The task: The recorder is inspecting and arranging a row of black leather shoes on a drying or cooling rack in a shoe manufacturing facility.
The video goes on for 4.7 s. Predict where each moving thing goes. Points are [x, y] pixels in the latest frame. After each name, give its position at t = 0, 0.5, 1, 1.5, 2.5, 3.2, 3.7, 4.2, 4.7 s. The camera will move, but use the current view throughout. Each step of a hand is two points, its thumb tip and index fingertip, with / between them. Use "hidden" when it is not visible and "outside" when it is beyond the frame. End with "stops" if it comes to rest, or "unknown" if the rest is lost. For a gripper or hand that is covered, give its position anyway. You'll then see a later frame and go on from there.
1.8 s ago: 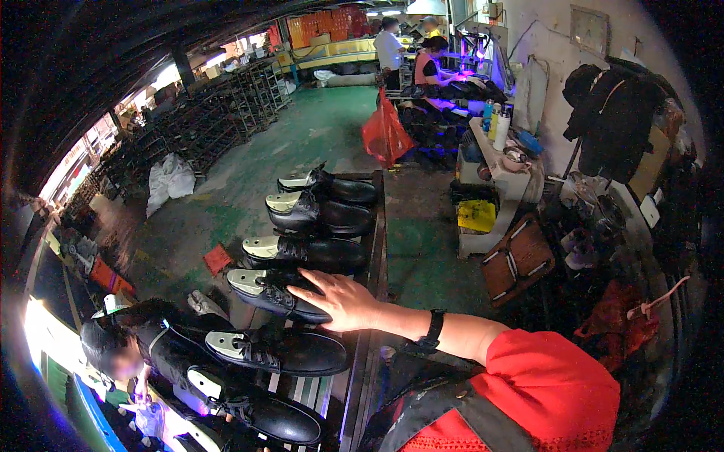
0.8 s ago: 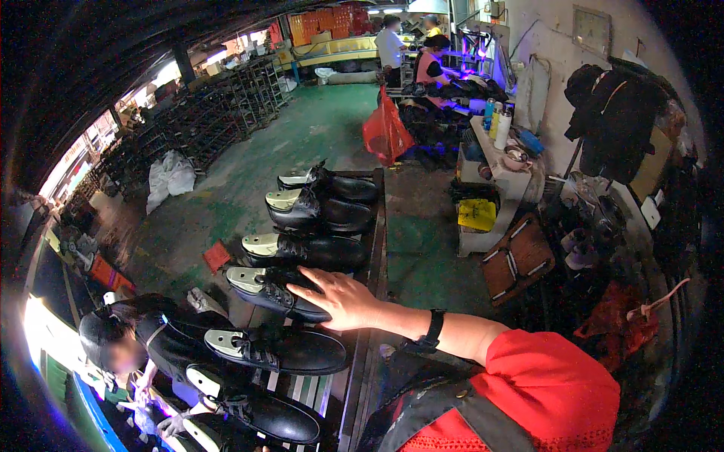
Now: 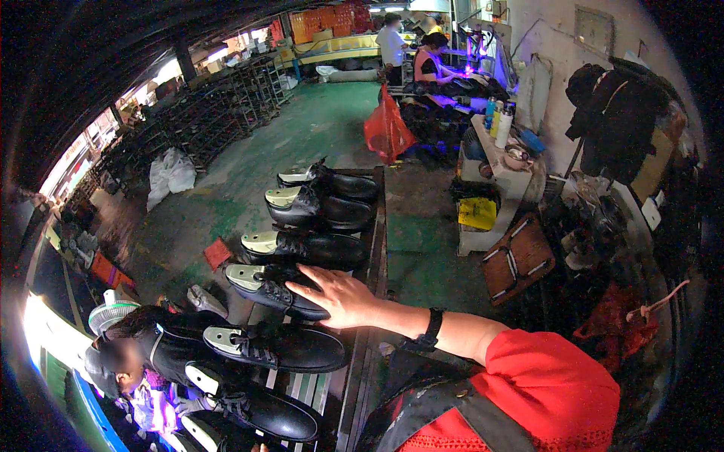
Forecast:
left hand: outside/[260, 443] outside/[261, 443] outside/[260, 444] outside/[264, 443] [287, 446]/[272, 438] [287, 447]/[272, 440] stops

